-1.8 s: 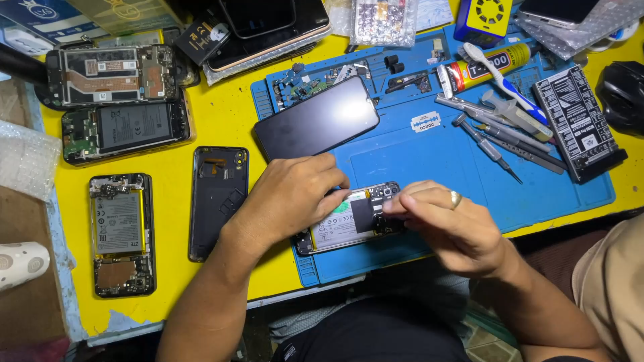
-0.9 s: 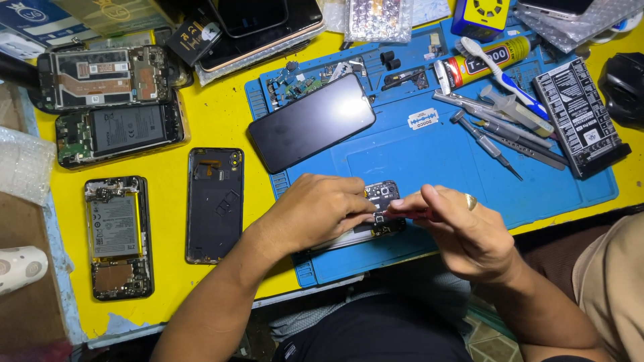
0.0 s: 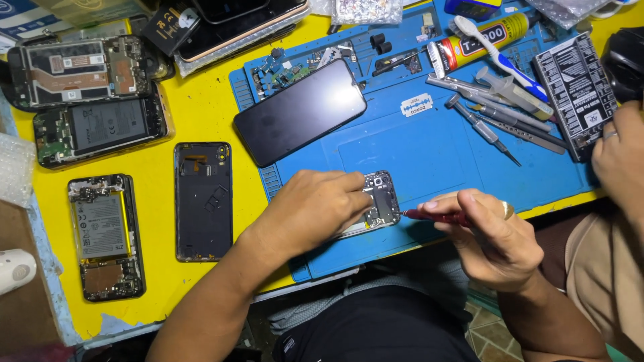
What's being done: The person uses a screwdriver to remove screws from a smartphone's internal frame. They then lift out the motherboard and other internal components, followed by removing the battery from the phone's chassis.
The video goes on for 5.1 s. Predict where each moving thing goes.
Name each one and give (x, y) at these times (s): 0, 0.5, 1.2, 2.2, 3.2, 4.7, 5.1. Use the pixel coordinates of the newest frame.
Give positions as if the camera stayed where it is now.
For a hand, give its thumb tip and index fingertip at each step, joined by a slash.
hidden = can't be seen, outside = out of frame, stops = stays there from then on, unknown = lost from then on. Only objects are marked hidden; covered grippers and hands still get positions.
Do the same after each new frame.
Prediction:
opened smartphone with silver battery and green sticker: (348, 213) (351, 209) (335, 213) (342, 213) (341, 212) (340, 209) (349, 209)
red precision screwdriver: (439, 216) (439, 212) (412, 213) (412, 212) (417, 220) (431, 216) (442, 226)
left hand: (368, 210)/(356, 210) (363, 197)/(360, 206) (228, 174)/(224, 171) (327, 189)/(317, 185) (343, 175)/(336, 171) (390, 220)/(391, 206) (379, 209)/(378, 202)
right hand: (443, 220)/(465, 194) (443, 214)/(459, 188) (426, 224)/(424, 209) (438, 214)/(421, 202) (418, 236)/(423, 228) (455, 221)/(458, 196) (448, 231)/(465, 209)

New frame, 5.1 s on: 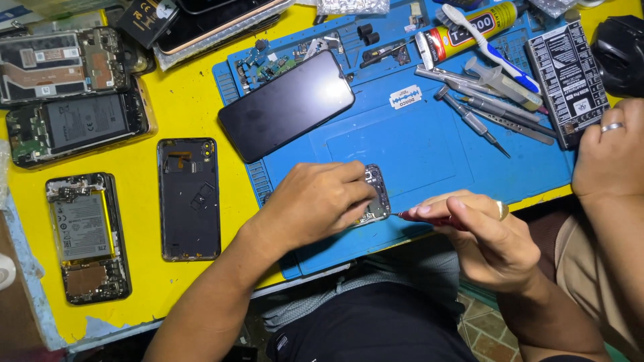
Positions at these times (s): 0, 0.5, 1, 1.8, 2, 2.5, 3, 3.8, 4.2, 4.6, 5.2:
opened smartphone with silver battery and green sticker: (338, 204) (337, 206) (334, 207) (332, 207) (331, 205) (324, 203) (327, 203) (333, 208) (329, 204) stops
red precision screwdriver: (431, 219) (423, 217) (397, 222) (428, 229) (415, 225) (412, 214) (408, 218) (404, 219) (408, 223) (420, 216) (427, 212)
left hand: (368, 204)/(368, 197) (353, 193)/(347, 188) (346, 193)/(344, 192) (344, 183)/(347, 180) (343, 182)/(345, 178) (307, 161)/(300, 158) (328, 179)/(318, 172) (353, 195)/(342, 187) (383, 214)/(380, 207) (383, 220)/(374, 211) (383, 212)/(377, 204)
right hand: (437, 225)/(453, 202) (438, 222)/(441, 199) (405, 236)/(399, 228) (423, 238)/(410, 233) (403, 272)/(405, 237) (431, 219)/(424, 207) (430, 225)/(422, 227) (431, 232)/(420, 231) (406, 265)/(413, 237) (437, 221)/(434, 201) (440, 218)/(454, 198)

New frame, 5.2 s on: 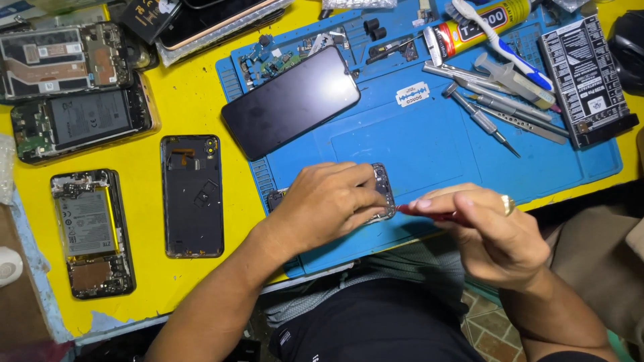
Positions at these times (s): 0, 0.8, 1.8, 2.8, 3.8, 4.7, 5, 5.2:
opened smartphone with silver battery and green sticker: (332, 202) (328, 204) (333, 206) (364, 224) (359, 223) stops
red precision screwdriver: (433, 213) (471, 167) (446, 156) (408, 219) (405, 213) (391, 207) (393, 199) (393, 197)
black motherboard cover plate with graphite flap: (383, 187) (383, 187) (383, 187) (383, 187) (383, 187) (349, 176) stops
left hand: (387, 211)/(381, 203) (391, 216)/(381, 232) (212, 201)/(204, 204) (393, 259)/(353, 200) (321, 324)/(353, 327) (344, 196)/(337, 195) (345, 207)/(336, 190) (347, 197)/(333, 193)
right hand: (447, 218)/(462, 199) (481, 166)/(521, 124) (448, 170)/(444, 135) (393, 231)/(393, 194) (389, 228)/(385, 190) (384, 201)/(372, 180) (379, 193)/(368, 180) (375, 194)/(367, 182)

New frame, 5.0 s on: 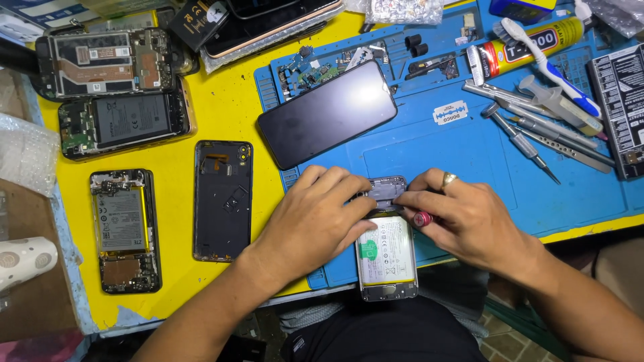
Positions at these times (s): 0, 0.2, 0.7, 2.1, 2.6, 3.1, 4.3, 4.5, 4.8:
opened smartphone with silver battery and green sticker: (386, 239) (386, 240) (384, 241) (382, 246) (384, 240) (366, 171) (355, 169) (360, 164) (363, 163)
red precision screwdriver: (423, 218) (424, 217) (429, 223) (451, 146) (461, 143) hidden (530, 181) (530, 181) hidden
black motherboard cover plate with graphite flap: (384, 194) (383, 194) (384, 195) (212, 202) stops
left hand: (373, 223)/(366, 206) (377, 214)/(362, 208) (365, 225)/(364, 204) (256, 231)/(240, 214) (417, 243)/(388, 158) (364, 210)/(376, 115) (393, 181)/(376, 187) (397, 180)/(374, 200) (391, 179)/(390, 177)
right hand: (408, 211)/(398, 197) (405, 212)/(397, 199) (410, 213)/(399, 201) (456, 147)/(454, 132) (452, 164)/(454, 147) (405, 164)/(385, 156) (399, 179)/(378, 162) (405, 173)/(384, 156) (409, 171)/(389, 156)

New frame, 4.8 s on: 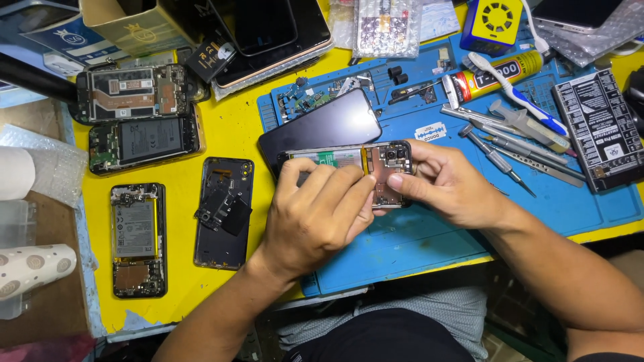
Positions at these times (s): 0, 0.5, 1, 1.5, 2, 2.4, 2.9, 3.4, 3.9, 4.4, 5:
opened smartphone with silver battery and green sticker: (348, 171) (348, 169) (347, 172) (374, 200) (372, 186) (372, 192) (373, 195) (373, 193) (374, 190) (373, 176) (380, 173)
left hand: (372, 184)/(371, 183) (372, 188)/(374, 184) (378, 206)/(372, 208) (359, 207)/(363, 183) (367, 200)/(357, 174) (369, 205)/(365, 170) (367, 208)/(367, 167) (368, 208)/(369, 167) (369, 201)/(370, 164) (361, 177)/(337, 144) (351, 161)/(353, 160)
right hand: (392, 180)/(376, 167) (391, 180)/(375, 169) (392, 178)/(379, 171) (404, 159)/(381, 142) (402, 182)/(389, 141) (400, 185)/(388, 144) (405, 180)/(386, 140) (403, 182)/(385, 139) (398, 170)/(382, 131) (393, 185)/(397, 149) (374, 205)/(395, 167)

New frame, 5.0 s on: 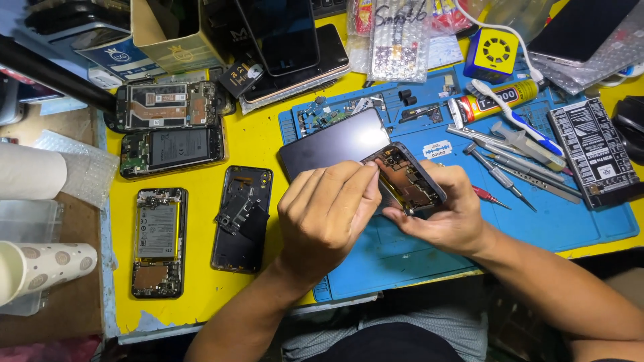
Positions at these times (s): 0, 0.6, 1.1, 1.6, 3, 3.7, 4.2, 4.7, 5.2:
opened smartphone with silver battery and green sticker: (394, 181) (395, 177) (403, 237) (398, 233) stops
left hand: (371, 168)/(374, 167) (358, 166)/(362, 167) (315, 158)/(316, 158) (265, 136)/(263, 141) (347, 190)/(326, 202) (410, 301)/(431, 311) unknown
right hand: (386, 213)/(407, 178) (404, 201)/(419, 170) (395, 229)/(370, 210) (400, 160)/(395, 157) (476, 102)/(469, 102) (463, 103)/(466, 108) (440, 116)/(442, 117) (436, 115)/(437, 115) (430, 122)/(432, 124)

